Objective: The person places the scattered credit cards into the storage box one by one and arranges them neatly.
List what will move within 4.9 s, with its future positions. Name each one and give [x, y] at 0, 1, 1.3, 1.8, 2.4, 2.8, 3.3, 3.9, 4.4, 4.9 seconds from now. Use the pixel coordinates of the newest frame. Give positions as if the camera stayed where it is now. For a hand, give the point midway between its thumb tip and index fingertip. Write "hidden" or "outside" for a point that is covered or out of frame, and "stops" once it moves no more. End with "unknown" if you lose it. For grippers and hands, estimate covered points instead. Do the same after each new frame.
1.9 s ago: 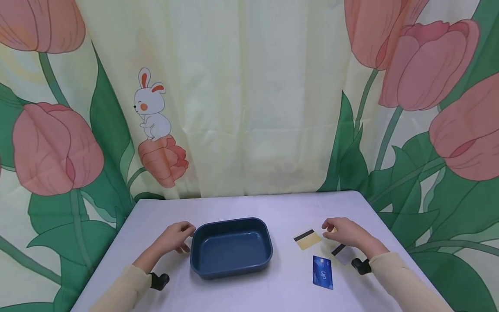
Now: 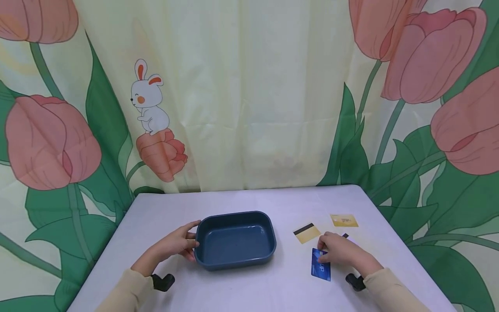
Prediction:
blue credit card: [320, 264] [321, 263] [319, 260] [315, 255] [311, 245] [308, 239] [301, 233] [295, 228] [280, 225] [270, 224]
right hand: [321, 259] [321, 257] [322, 251] [323, 244] [323, 235] [320, 232] [315, 226] [308, 221] [294, 217] [285, 217]

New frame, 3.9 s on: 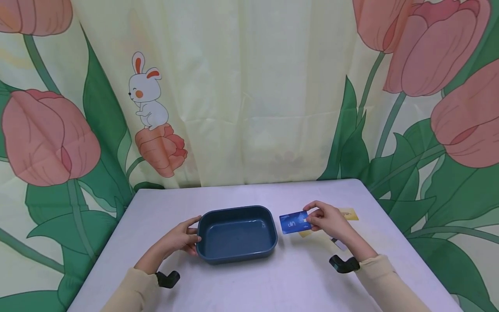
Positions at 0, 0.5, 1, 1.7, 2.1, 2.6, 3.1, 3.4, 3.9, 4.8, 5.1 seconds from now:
blue credit card: [296, 223] [281, 219] [271, 218] [260, 218] [257, 222] [250, 226] [248, 226] [246, 227] [246, 229] [241, 230] [240, 230]
right hand: [309, 216] [295, 212] [286, 211] [274, 211] [270, 215] [265, 218] [262, 219] [261, 220] [260, 221] [254, 223] [253, 223]

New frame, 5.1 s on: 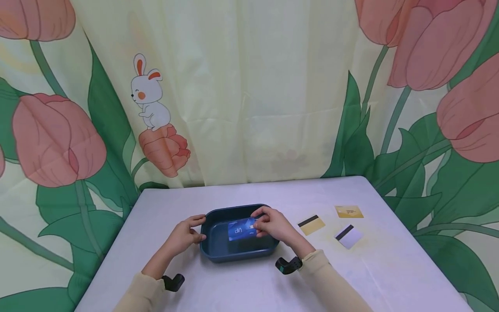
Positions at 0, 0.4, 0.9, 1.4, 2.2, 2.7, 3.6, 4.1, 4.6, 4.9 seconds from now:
blue credit card: [242, 229] [240, 233] [236, 237] [233, 240] [229, 242] [228, 244] [226, 247] stops
right hand: [255, 222] [251, 225] [248, 229] [245, 231] [239, 235] [238, 237] [238, 243] stops

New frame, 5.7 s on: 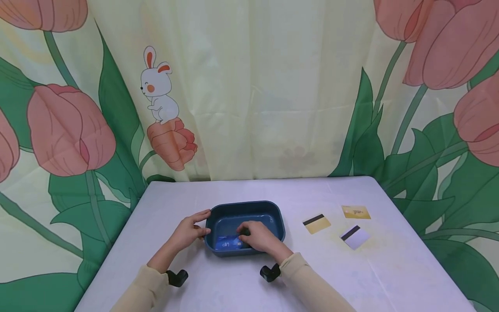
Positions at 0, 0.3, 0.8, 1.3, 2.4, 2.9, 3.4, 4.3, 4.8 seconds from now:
right hand: [240, 237] [240, 235] [241, 231] [246, 225] [259, 217] [265, 214] [272, 211] [284, 210] [287, 211]

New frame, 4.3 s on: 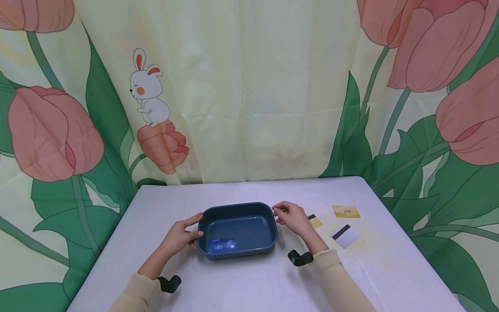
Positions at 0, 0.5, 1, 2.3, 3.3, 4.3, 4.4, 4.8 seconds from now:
right hand: [276, 211] [279, 212] [285, 214] [298, 219] [310, 218] [323, 219] [323, 220] [316, 226]

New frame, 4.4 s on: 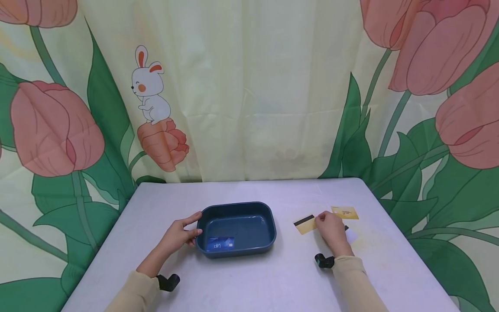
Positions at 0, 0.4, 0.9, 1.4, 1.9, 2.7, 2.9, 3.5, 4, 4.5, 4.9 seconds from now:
gold card with black stripe: [306, 224] [306, 223] [307, 226] [309, 225] [306, 224] [303, 219] [302, 217] [296, 213] [293, 210] [286, 209] [282, 209]
right hand: [322, 220] [314, 226] [315, 228] [317, 224] [319, 224] [317, 219] [317, 217] [313, 212] [309, 208] [303, 206] [298, 206]

